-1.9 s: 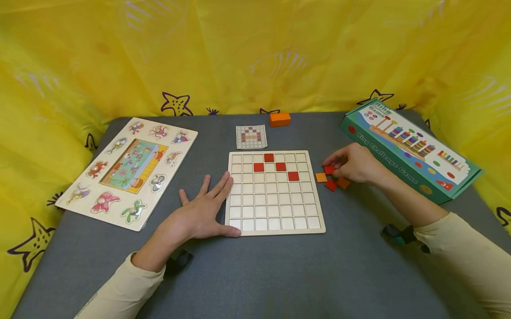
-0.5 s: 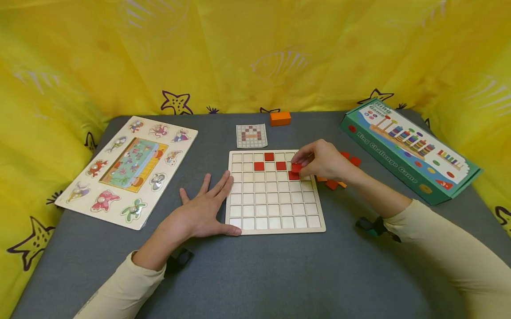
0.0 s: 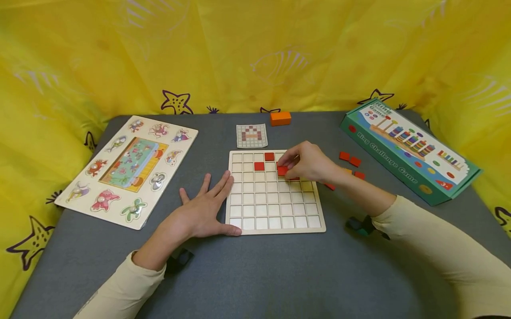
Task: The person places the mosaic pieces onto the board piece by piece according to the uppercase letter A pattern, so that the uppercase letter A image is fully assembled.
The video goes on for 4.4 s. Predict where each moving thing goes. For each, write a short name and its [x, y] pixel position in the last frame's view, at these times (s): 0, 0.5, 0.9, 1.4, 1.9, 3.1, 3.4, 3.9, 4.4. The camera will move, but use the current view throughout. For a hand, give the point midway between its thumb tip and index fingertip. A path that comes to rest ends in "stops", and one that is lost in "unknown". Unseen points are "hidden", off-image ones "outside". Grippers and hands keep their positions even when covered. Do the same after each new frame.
red square mosaic tile: [283, 171] [268, 174] [258, 175] [250, 175] stops
right hand: [280, 173] [265, 176] [256, 177] [248, 178] [245, 178] [248, 177] [249, 177] [259, 171] [277, 167]

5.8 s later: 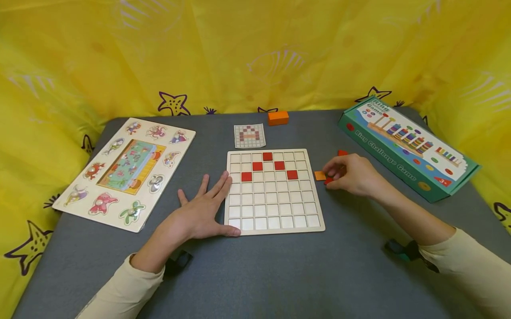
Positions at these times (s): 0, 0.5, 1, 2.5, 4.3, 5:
red square mosaic tile: [329, 182] [330, 183] [330, 183] [305, 181] [294, 185] [294, 185]
right hand: [323, 180] [327, 185] [328, 184] [303, 184] [293, 187] [298, 181]

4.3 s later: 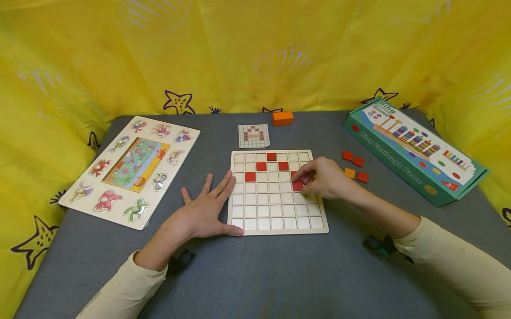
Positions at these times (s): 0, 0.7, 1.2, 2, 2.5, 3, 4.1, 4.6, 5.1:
red square mosaic tile: [347, 156] [347, 156] [347, 156] [347, 155] [347, 156] [345, 155] [321, 161] [305, 167] [281, 176]
right hand: [297, 188] [302, 181] [321, 164] [343, 156] [346, 156] [344, 156] [317, 163] [301, 170] [278, 179]

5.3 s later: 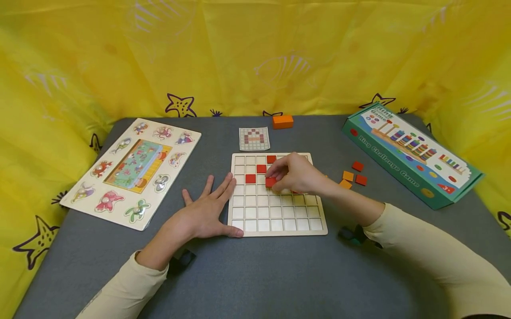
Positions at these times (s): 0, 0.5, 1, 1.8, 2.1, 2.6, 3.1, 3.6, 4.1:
red square mosaic tile: [271, 182] [257, 187] [251, 189] stops
right hand: [267, 185] [254, 190] [248, 192] [248, 192] [250, 189] [265, 178] [295, 172] [322, 173] [347, 177]

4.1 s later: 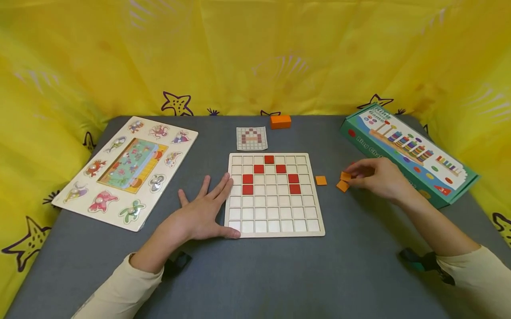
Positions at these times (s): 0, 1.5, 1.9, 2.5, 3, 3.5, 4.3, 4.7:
red square mosaic tile: hidden [358, 180] [357, 178] [345, 180] [332, 183] [319, 189] [301, 198] [297, 200]
right hand: [345, 178] [357, 181] [355, 179] [342, 181] [329, 185] [316, 191] [298, 202] [296, 203]

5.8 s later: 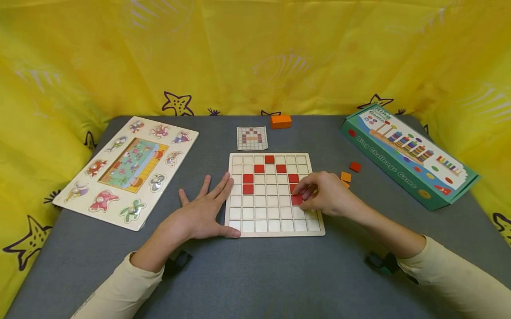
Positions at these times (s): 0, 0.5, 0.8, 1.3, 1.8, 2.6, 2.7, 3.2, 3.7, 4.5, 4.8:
red square mosaic tile: [355, 167] [355, 167] [355, 167] [355, 167] [355, 167] [355, 167] [355, 167] [355, 165] [343, 165] [308, 171] [295, 176]
right hand: [295, 203] [308, 195] [321, 185] [342, 171] [352, 168] [354, 167] [354, 167] [353, 166] [341, 166] [306, 173] [293, 179]

